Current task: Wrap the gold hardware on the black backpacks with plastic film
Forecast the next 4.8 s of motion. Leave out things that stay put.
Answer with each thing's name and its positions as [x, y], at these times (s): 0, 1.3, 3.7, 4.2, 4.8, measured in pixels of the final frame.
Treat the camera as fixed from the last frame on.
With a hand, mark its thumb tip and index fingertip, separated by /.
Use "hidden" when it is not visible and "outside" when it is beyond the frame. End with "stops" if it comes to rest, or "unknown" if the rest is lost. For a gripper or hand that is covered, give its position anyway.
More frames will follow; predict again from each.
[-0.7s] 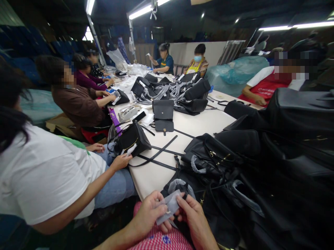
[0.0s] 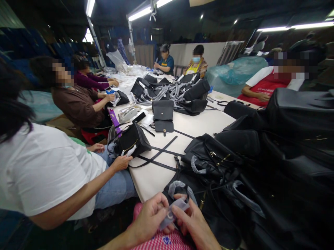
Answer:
translucent plastic film piece: [173, 212] [192, 218] [198, 215] [191, 206] [175, 211]
left hand: [172, 208]/[167, 208] [191, 212]/[190, 213] [196, 206]/[200, 206] [195, 209]/[198, 208] [182, 206]/[183, 217]
right hand: [174, 204]/[175, 197] [192, 208]/[197, 191] unknown

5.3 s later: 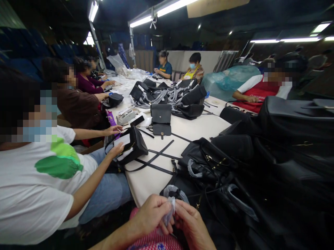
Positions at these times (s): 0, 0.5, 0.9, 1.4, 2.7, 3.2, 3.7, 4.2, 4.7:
black backpack with gold zipper: [183, 203] [185, 203] [186, 203] [185, 205] [206, 218] [205, 212] [194, 211] [186, 202] [186, 205]
translucent plastic film piece: [170, 210] [176, 212] [178, 209] [180, 206] [192, 205] [192, 200] [183, 199] [181, 202] [177, 212]
left hand: [177, 202]/[175, 219] [181, 208]/[178, 210] [179, 216]/[186, 206] [183, 210]/[180, 211] [193, 207]/[195, 207] [198, 205]/[194, 202] [184, 202]/[186, 209] [178, 206]/[183, 211] [178, 210]/[179, 211]
right hand: [173, 202]/[168, 211] [178, 201]/[177, 211] [181, 200]/[181, 212] [181, 205]/[179, 203] outside outside unknown

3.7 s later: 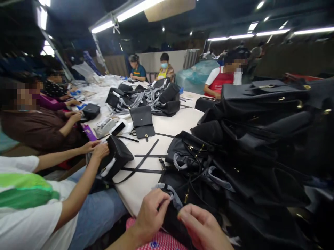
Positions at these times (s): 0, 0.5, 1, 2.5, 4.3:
black backpack with gold zipper: [178, 205] [170, 199] [171, 202] [169, 203] [209, 191]
translucent plastic film piece: [168, 197] [166, 200] [164, 212] [161, 221] hidden
left hand: [169, 200]/[172, 206] [163, 205]/[170, 208] [164, 210]/[165, 210] [163, 216]/[166, 214] unknown

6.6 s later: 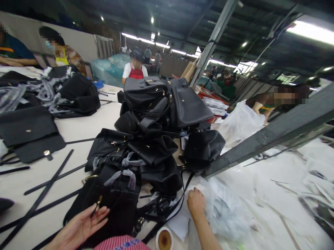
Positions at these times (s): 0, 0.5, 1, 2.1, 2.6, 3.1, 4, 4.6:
black backpack with gold zipper: [104, 203] [105, 205] hidden [98, 212] [102, 211] [101, 209] stops
translucent plastic film piece: hidden hidden [140, 218] [91, 228] [92, 229] [91, 224] stops
right hand: [194, 196]/[188, 194] [190, 193]/[189, 198] [141, 214]/[144, 209] [88, 226]/[96, 221] [88, 226]/[94, 221] [93, 216]/[97, 216] [93, 213]/[100, 217] [94, 212]/[99, 220]

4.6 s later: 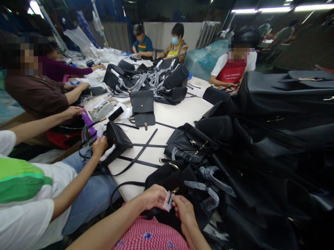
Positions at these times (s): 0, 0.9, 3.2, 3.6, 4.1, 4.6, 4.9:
black backpack with gold zipper: [175, 193] [175, 193] [178, 203] [173, 197] [175, 196] stops
translucent plastic film piece: [168, 201] [168, 201] [170, 194] [169, 199] [169, 199] [168, 200] [171, 198]
left hand: [170, 199]/[170, 197] [172, 198]/[171, 199] [172, 197]/[170, 201] [169, 199]/[168, 204] [168, 204]/[178, 199] [170, 196]/[170, 198] [172, 198]/[171, 197]
right hand: [172, 193]/[173, 203] [174, 192]/[173, 203] [202, 242]/[199, 249] [173, 197]/[174, 208] [174, 200]/[175, 209] [172, 201]/[175, 209] [170, 199]/[173, 206]

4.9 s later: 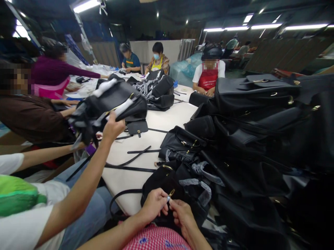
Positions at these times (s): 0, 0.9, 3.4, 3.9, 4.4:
black backpack with gold zipper: [171, 193] [171, 195] [126, 127] stops
left hand: [169, 199]/[168, 199] [172, 200]/[165, 199] [119, 174]/[127, 172] [123, 176]/[130, 172] [199, 248]/outside
right hand: [168, 200]/[171, 206] [168, 192]/[171, 204] unknown

